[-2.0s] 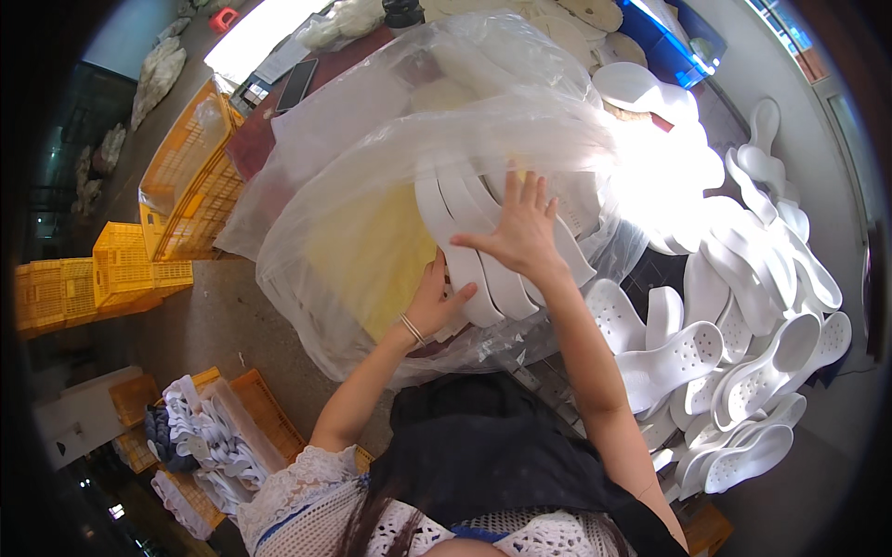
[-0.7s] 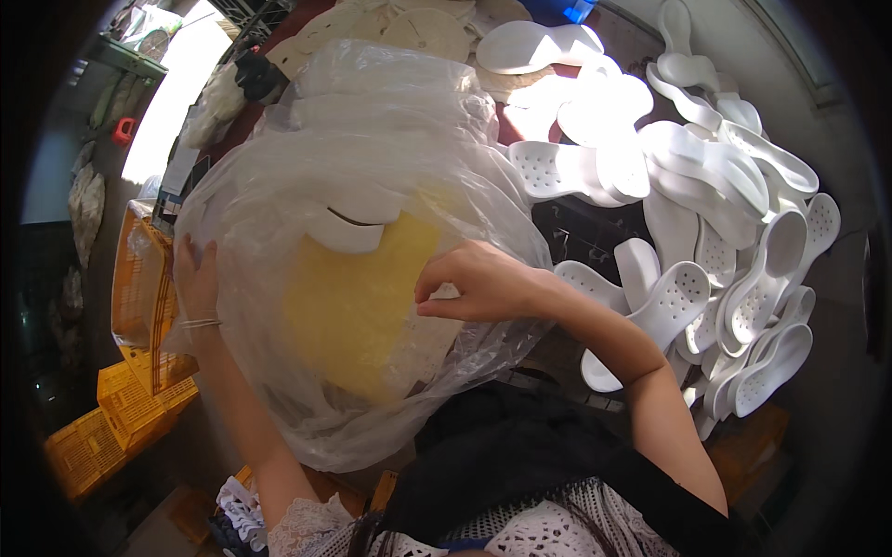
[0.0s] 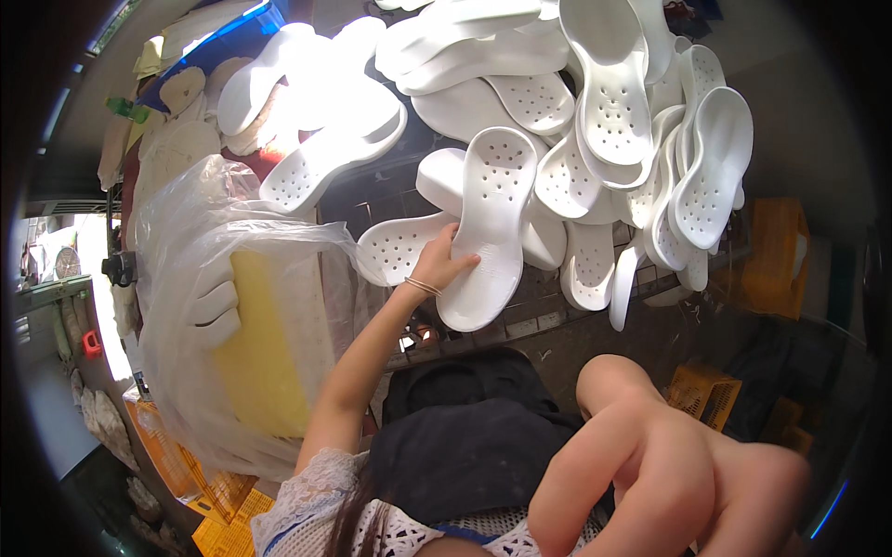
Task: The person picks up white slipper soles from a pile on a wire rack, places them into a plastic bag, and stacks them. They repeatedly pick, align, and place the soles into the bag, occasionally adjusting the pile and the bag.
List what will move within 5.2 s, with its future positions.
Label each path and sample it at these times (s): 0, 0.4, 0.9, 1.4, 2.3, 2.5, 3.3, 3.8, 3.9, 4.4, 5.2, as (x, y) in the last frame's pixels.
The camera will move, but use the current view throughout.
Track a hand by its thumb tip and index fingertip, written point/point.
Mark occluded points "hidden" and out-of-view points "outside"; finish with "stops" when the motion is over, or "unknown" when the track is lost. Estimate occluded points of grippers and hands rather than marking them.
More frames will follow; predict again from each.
large clear plastic bag: (244, 313) (244, 313) (244, 313) (244, 313) (244, 313) (244, 313) (244, 313) (244, 313) (244, 313) (244, 313) (220, 341)
white slipper sole: (488, 230) (377, 200) (402, 152) stops
white slipper sole: (446, 181) (446, 181) (477, 197) (532, 240) hidden hidden hidden hidden hidden hidden hidden
white slipper sole: (401, 248) (401, 248) (436, 248) (396, 277) stops
white slipper sole: (610, 77) (610, 77) (610, 77) (610, 77) (527, 150) hidden hidden hidden hidden hidden hidden
stack of white soles: hidden hidden hidden hidden (477, 253) (473, 301) (556, 271) (515, 278) (488, 268) (293, 445) (254, 438)
white slipper sole: hidden hidden hidden hidden hidden (578, 153) (586, 128) (570, 72) (594, 98) (386, 350) hidden
left hand: (466, 255)/(460, 233) (344, 168)/(327, 129) (435, 254)/(447, 226) (439, 292)/(450, 276) (436, 265)/(447, 233) (406, 297)/(438, 273) (469, 254)/(495, 248) (459, 276)/(503, 261) (439, 272)/(481, 254) (281, 446)/(281, 404) (229, 457)/(208, 455)
right hand: outside outside (525, 245)/(524, 211) (619, 252)/(620, 212) (640, 164)/(651, 136) (687, 197)/(720, 212) (585, 174)/(594, 205) (619, 156)/(632, 132) (637, 153)/(636, 144) (313, 320)/(275, 332) (362, 398)/(297, 370)

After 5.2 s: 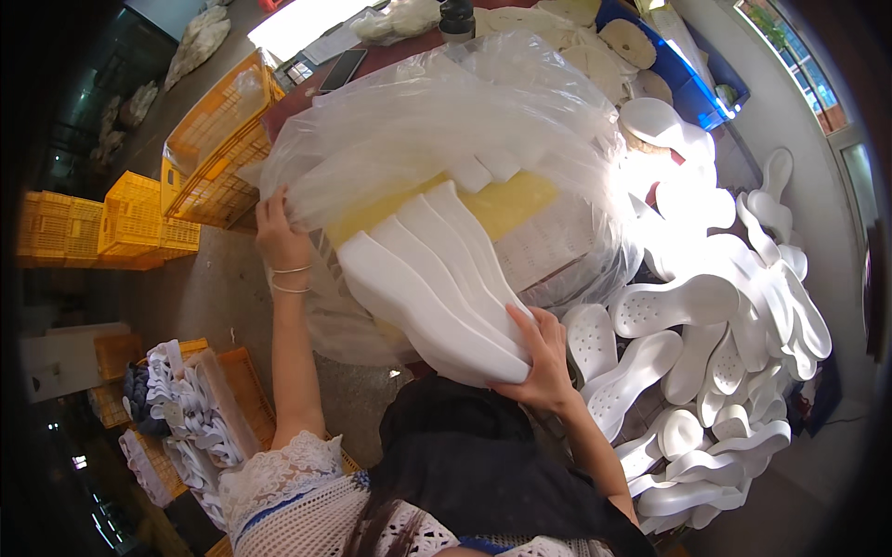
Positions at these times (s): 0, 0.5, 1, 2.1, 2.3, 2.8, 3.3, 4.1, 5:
large clear plastic bag: (453, 174) (428, 186) (450, 191) (667, 338) (667, 338) (667, 338) (667, 338) (403, 191) (332, 192)
white slipper sole: (676, 304) (676, 304) (676, 304) (712, 288) (711, 276) (619, 287) (588, 367) hidden hidden
stack of white soles: (439, 290) (420, 240) (413, 207) (469, 213) (469, 213) (469, 213) (469, 213) hidden hidden
stack of white soles: hidden hidden hidden (656, 322) (648, 314) (574, 363) (593, 380) (436, 327) (373, 308)
white slipper sole: hidden hidden hidden (696, 460) (685, 406) (574, 369) (602, 388) hidden hidden
white slipper sole: hidden hidden hidden (700, 499) (700, 499) (716, 456) (633, 404) hidden hidden
left hand: (297, 216)/(287, 188) (333, 320)/(331, 310) (299, 298)/(306, 299) (661, 317)/(659, 301) (659, 300)/(649, 294) (578, 345)/(570, 332) (566, 386)/(565, 349) (289, 246)/(281, 217) (343, 340)/(342, 292)
right hand: (494, 369)/(510, 300) (441, 281)/(441, 237) (422, 212)/(428, 180) (663, 497)/(673, 464) (647, 468)/(673, 436) (679, 468)/(683, 461) (605, 424)/(618, 409) (433, 340)/(431, 242) (367, 311)/(372, 251)

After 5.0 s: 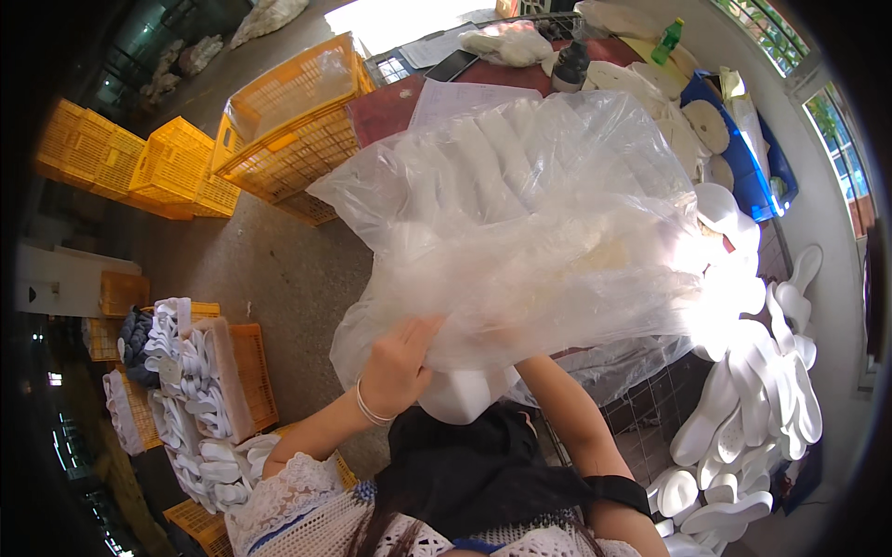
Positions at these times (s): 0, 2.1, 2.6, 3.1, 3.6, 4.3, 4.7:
large clear plastic bag: (516, 237) (582, 295) (663, 363) stops
stack of white soles: (453, 334) (450, 257) hidden hidden hidden hidden hidden
stack of white soles: hidden hidden (622, 502) (618, 470) (593, 468) (640, 426) (638, 459)
white slipper sole: hidden hidden (668, 487) (702, 550) hidden hidden hidden
left hand: (424, 362)/(441, 317) (453, 289)/(457, 244) (585, 452)/(612, 429) (615, 466)/(624, 455) (605, 470)/(606, 445) (640, 427)/(645, 403) (642, 462)/(641, 450)
right hand: (446, 336)/(463, 279) (509, 430)/(521, 430) (652, 504)/(680, 492) outside/(712, 554) (659, 532)/(662, 546) (668, 506)/(665, 504) (676, 526)/(689, 512)

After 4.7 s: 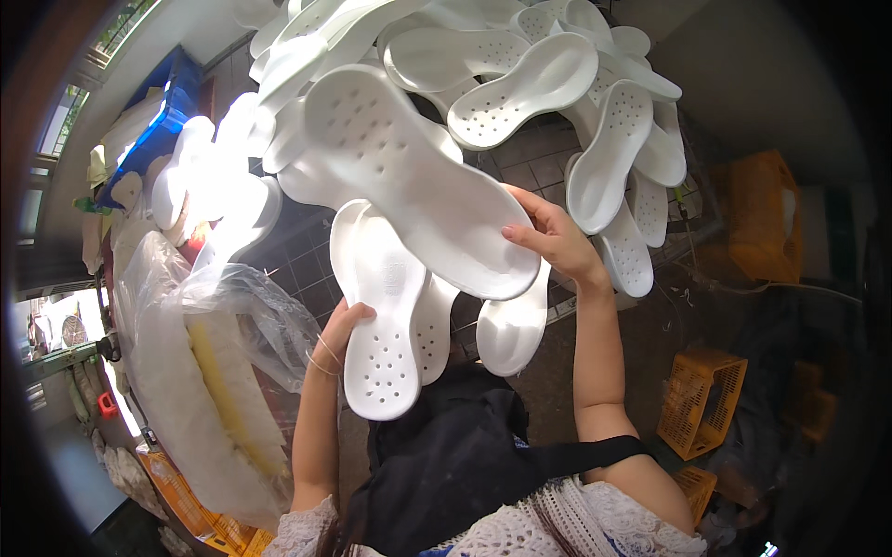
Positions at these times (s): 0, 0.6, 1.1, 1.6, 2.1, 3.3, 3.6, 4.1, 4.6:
large clear plastic bag: (209, 373) (209, 373) (209, 373) (209, 373) (209, 373) (268, 398) (274, 389) (242, 386) (242, 386)
stack of white soles: (379, 309) (302, 365) (282, 344) (291, 377) (279, 368) (281, 487) (278, 464) stops
white slipper sole: (418, 181) (453, 232) (301, 317) hidden hidden hidden hidden hidden hidden
white slipper sole: (511, 327) (511, 327) (511, 327) (511, 327) (511, 327) (511, 327) (511, 327) (512, 285) (498, 314)
stack of white soles: (435, 327) (435, 327) (435, 327) (435, 327) (435, 327) (435, 327) (435, 327) (429, 299) (452, 364)
white slipper sole: hidden hidden (599, 234) (599, 234) (599, 234) (599, 234) (599, 234) (599, 234) (577, 232)
left hand: (371, 314)/(378, 293) (290, 370)/(281, 363) (266, 365)/(281, 365) (289, 419)/(277, 400) (310, 418)/(307, 403) (369, 483)/(371, 475) (419, 491)/(407, 491) (422, 307)/(397, 283) (411, 347)/(430, 341)
right hand: (514, 228)/(505, 192) (501, 205)/(485, 192) (319, 348)/(319, 342) (328, 335)/(310, 326) (347, 405)/(326, 349) (323, 489)/(268, 459) (326, 473)/(286, 451) (523, 297)/(541, 279) (569, 256)/(571, 236)

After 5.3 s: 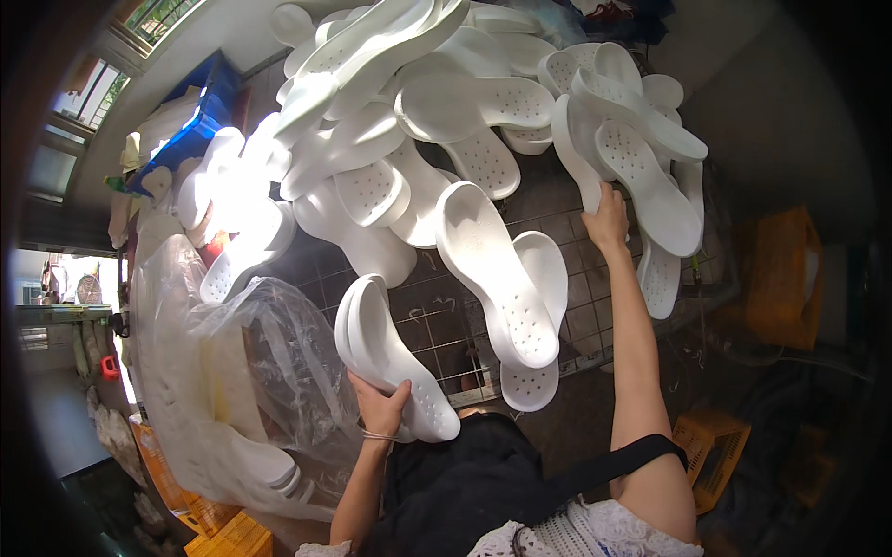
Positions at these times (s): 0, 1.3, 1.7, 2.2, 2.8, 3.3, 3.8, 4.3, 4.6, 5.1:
stack of white soles: (390, 359) (373, 394) (335, 410) (307, 419) (250, 408) (255, 424) (243, 414) stops
white slipper sole: hidden (333, 269) (315, 308) (293, 400) hidden hidden hidden hidden hidden hidden
stack of white soles: hidden hidden hidden hidden hidden (468, 352) (522, 298) (522, 313) (533, 314) (579, 314)
white slipper sole: hidden (565, 213) (565, 213) (565, 213) (565, 213) (565, 213) (565, 213) (576, 244) (550, 316) hidden
white slipper sole: hidden hidden hidden hidden hidden (647, 187) (647, 187) (647, 187) (649, 185) (607, 331)
left hand: (389, 381)/(349, 363) (353, 402)/(361, 390) (321, 436)/(315, 431) (285, 442)/(283, 430) (195, 423)/(184, 416) (149, 413)/(153, 408) (518, 315)/(507, 307) (510, 324)/(504, 305) (502, 321)/(489, 305) (561, 316)/(520, 266)
right hand: (578, 211)/(603, 183) (398, 395)/(393, 362) (351, 330)/(354, 298) (291, 409)/(305, 390) (248, 439)/(220, 403) (276, 435)/(253, 418) (511, 357)/(533, 324) (576, 280)/(596, 257) (634, 201)/(641, 185) (595, 342)/(587, 337)

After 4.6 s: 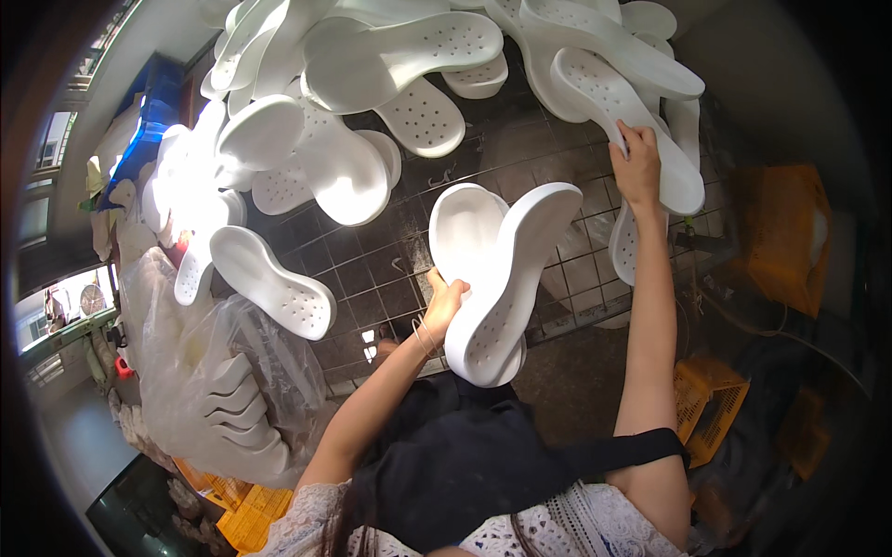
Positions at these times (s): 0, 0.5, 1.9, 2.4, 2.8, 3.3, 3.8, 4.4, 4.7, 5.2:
large clear plastic bag: (216, 376) (216, 376) (201, 387) (199, 419) (195, 386) (213, 369) (215, 359) stops
stack of white soles: (491, 278) (540, 283) (270, 422) (160, 378) (176, 365) (187, 378) (213, 364) stops
white slipper sole: (627, 128) (574, 300) hidden hidden hidden hidden hidden hidden hidden hidden
white slipper sole: (272, 281) (272, 281) (272, 281) (272, 281) (272, 281) (272, 281) (279, 285) (357, 302) (344, 301) (370, 220)
white slipper sole: hidden hidden hidden hidden hidden hidden (289, 201) (317, 170) (465, 189) (502, 185)
white slipper sole: hidden hidden hidden hidden hidden hidden (303, 176) (303, 176) (303, 176) (377, 166)
white slipper sole: hidden hidden hidden hidden hidden hidden hidden (299, 100) (299, 100) (374, 73)
left hand: (461, 285)/(449, 266) (517, 285)/(472, 227) (198, 413)/(163, 438) (123, 404)/(120, 395) (191, 359)/(180, 354) (247, 366)/(238, 356) (143, 372)/(133, 373) (345, 317)/(340, 304) (324, 310)/(326, 288) (371, 211)/(374, 186)
right hand: (609, 147)/(618, 127) (564, 307)/(558, 299) (349, 464)/(321, 369) (168, 353)/(172, 306) (225, 358)/(198, 324) (234, 385)/(203, 352) (275, 276)/(246, 254) (401, 200)/(382, 175) (596, 246)/(564, 226) (459, 89)/(452, 55)

